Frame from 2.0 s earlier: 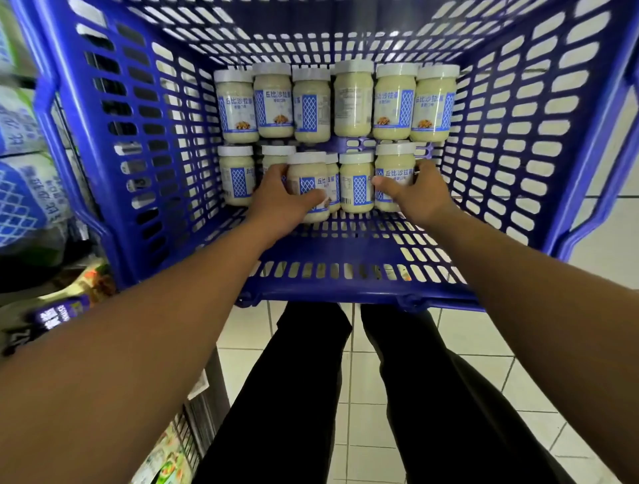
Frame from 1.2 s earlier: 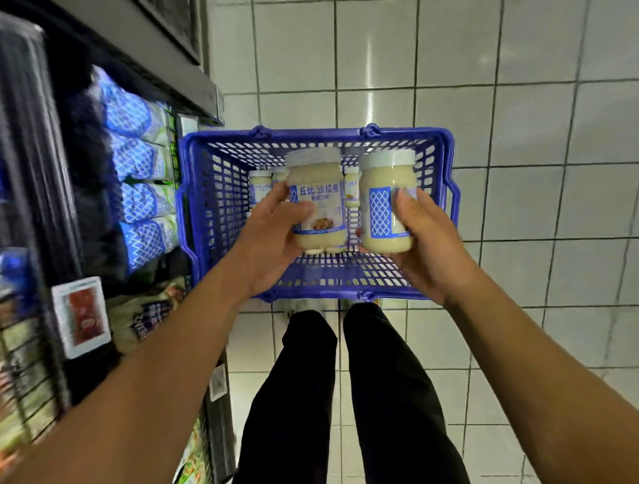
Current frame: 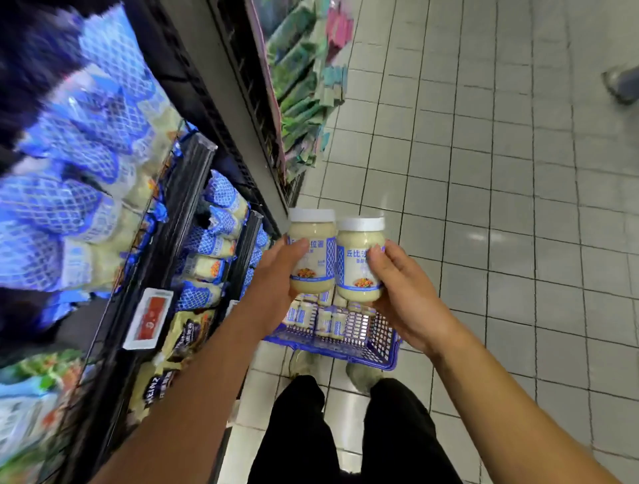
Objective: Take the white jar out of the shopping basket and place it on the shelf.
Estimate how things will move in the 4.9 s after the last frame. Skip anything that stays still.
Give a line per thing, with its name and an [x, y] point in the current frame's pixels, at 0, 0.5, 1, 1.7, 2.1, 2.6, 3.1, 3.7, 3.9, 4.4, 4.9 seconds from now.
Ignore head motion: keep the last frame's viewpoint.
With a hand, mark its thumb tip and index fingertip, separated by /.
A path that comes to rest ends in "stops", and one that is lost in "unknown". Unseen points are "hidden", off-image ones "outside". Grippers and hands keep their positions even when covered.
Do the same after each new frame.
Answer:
white-lidded mayonnaise jar: [312, 250] [282, 311] outside hidden hidden hidden hidden hidden hidden hidden hidden
white-lidded mayonnaise jar: [360, 258] [347, 288] outside hidden hidden hidden hidden hidden hidden hidden hidden
left hand: [305, 246]/[320, 240] [282, 320]/[276, 283] outside unknown
right hand: [364, 249]/[351, 247] [353, 295]/[325, 270] outside unknown

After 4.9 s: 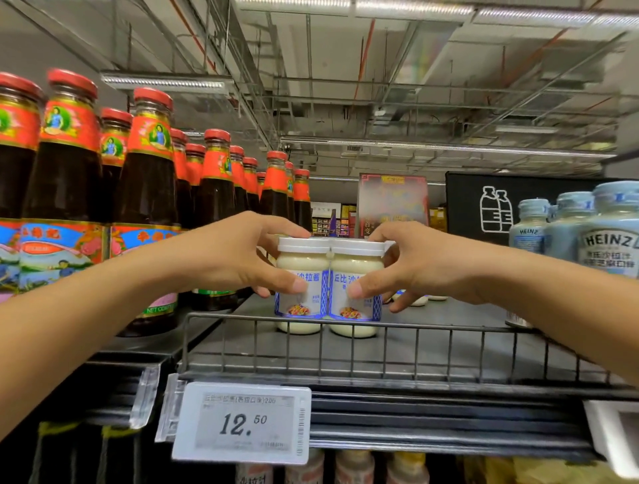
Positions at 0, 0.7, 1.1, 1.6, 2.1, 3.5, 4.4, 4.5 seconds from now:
white-lidded mayonnaise jar: [302, 285] [296, 274] [297, 273] [296, 276] [296, 276] hidden hidden hidden
white-lidded mayonnaise jar: [355, 288] [336, 275] [338, 274] [337, 278] [337, 278] hidden hidden hidden
left hand: [307, 291]/[321, 243] [301, 273]/[315, 239] [299, 278]/[298, 251] [307, 249]/[289, 207] [317, 247]/[322, 208] unknown
right hand: [349, 296]/[358, 263] [327, 282]/[353, 268] [329, 284]/[353, 268] [339, 271]/[361, 245] [336, 263]/[355, 231] unknown

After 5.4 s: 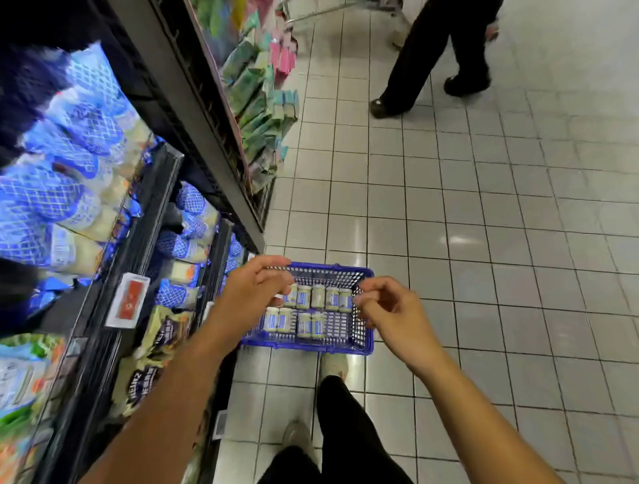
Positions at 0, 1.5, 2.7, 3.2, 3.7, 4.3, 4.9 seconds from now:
white-lidded mayonnaise jar: [305, 324] [305, 324] [311, 317] [322, 292] [330, 247] [292, 202] [166, 388]
white-lidded mayonnaise jar: [318, 325] [318, 325] [326, 318] [341, 297] [356, 251] [334, 199] [223, 319]
left hand: [287, 276]/[290, 263] [304, 317]/[304, 320] [318, 318]/[310, 315] [332, 298]/[328, 291] [335, 260]/[331, 247] [285, 194]/[279, 191] [147, 388]/[137, 356]
right hand: [358, 299]/[358, 292] [323, 326]/[329, 323] [320, 320]/[328, 319] [328, 302]/[334, 294] [348, 263]/[354, 250] [338, 194]/[335, 182] [218, 312]/[209, 286]

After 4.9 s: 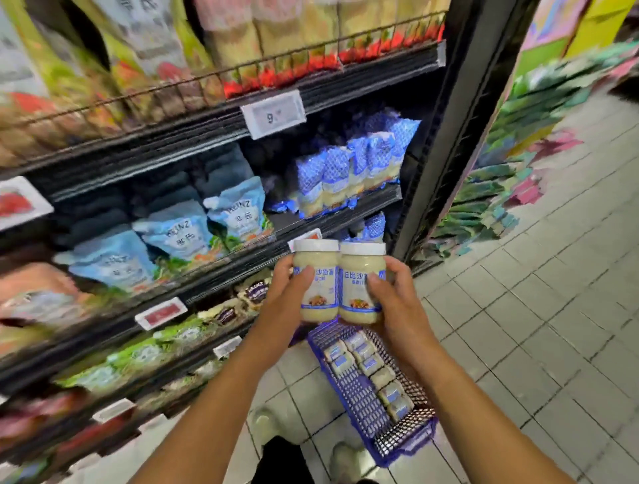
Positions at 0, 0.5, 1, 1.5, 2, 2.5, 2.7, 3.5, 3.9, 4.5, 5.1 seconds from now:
white-lidded mayonnaise jar: [316, 280] outside hidden hidden hidden hidden hidden hidden hidden hidden hidden
white-lidded mayonnaise jar: [361, 282] [88, 349] outside hidden hidden hidden hidden hidden hidden hidden hidden
left hand: [312, 272]/[313, 259] outside unknown
right hand: [364, 276]/[370, 263] [65, 352]/[75, 313] unknown

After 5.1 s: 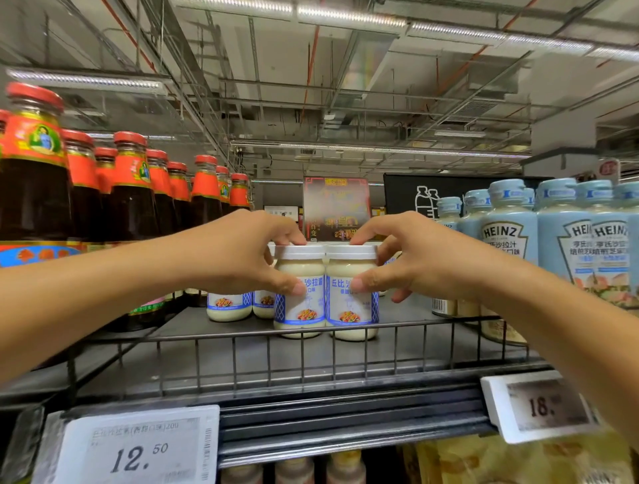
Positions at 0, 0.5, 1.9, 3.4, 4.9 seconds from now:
white-lidded mayonnaise jar: [300, 290] [313, 284] [315, 280] [280, 295] hidden
white-lidded mayonnaise jar: [351, 292] [358, 284] [355, 279] [331, 292] hidden
left hand: [308, 289]/[310, 245] [322, 282]/[320, 242] [320, 276]/[324, 235] [297, 257]/[301, 239] unknown
right hand: [348, 286]/[347, 250] [354, 281]/[354, 246] [360, 280]/[355, 250] [318, 256]/[325, 256] unknown

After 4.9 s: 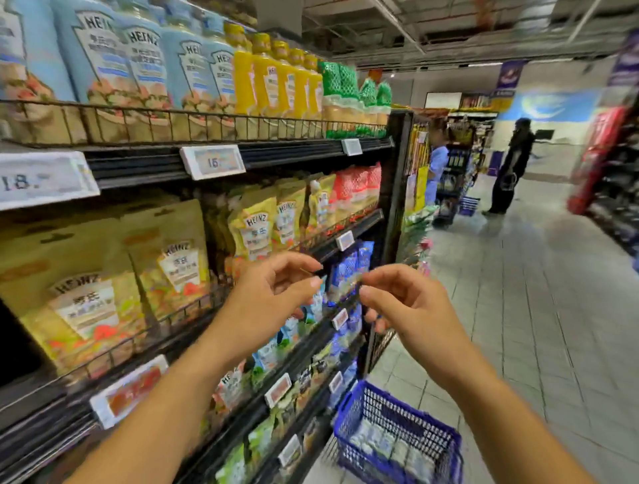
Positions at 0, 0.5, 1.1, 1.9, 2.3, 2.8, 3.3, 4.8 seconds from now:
white-lidded mayonnaise jar: hidden [412, 462] [412, 462] [412, 462] [412, 462] [412, 462] [412, 462] [403, 483]
white-lidded mayonnaise jar: hidden [425, 471] [425, 471] [425, 471] [425, 471] [425, 471] [425, 471] outside
left hand: [317, 279]/[322, 269] [389, 339]/[394, 330] [392, 321]/[396, 316] [406, 334]/[409, 332] [416, 364]/[419, 362] [416, 419]/[417, 422] [413, 445]/[413, 446] outside/[399, 478]
right hand: [358, 290]/[360, 285] [441, 350]/[442, 345] [439, 337]/[439, 337] [451, 352]/[448, 355] [455, 377]/[454, 379] [437, 427]/[441, 425] [424, 461]/[430, 464] outside

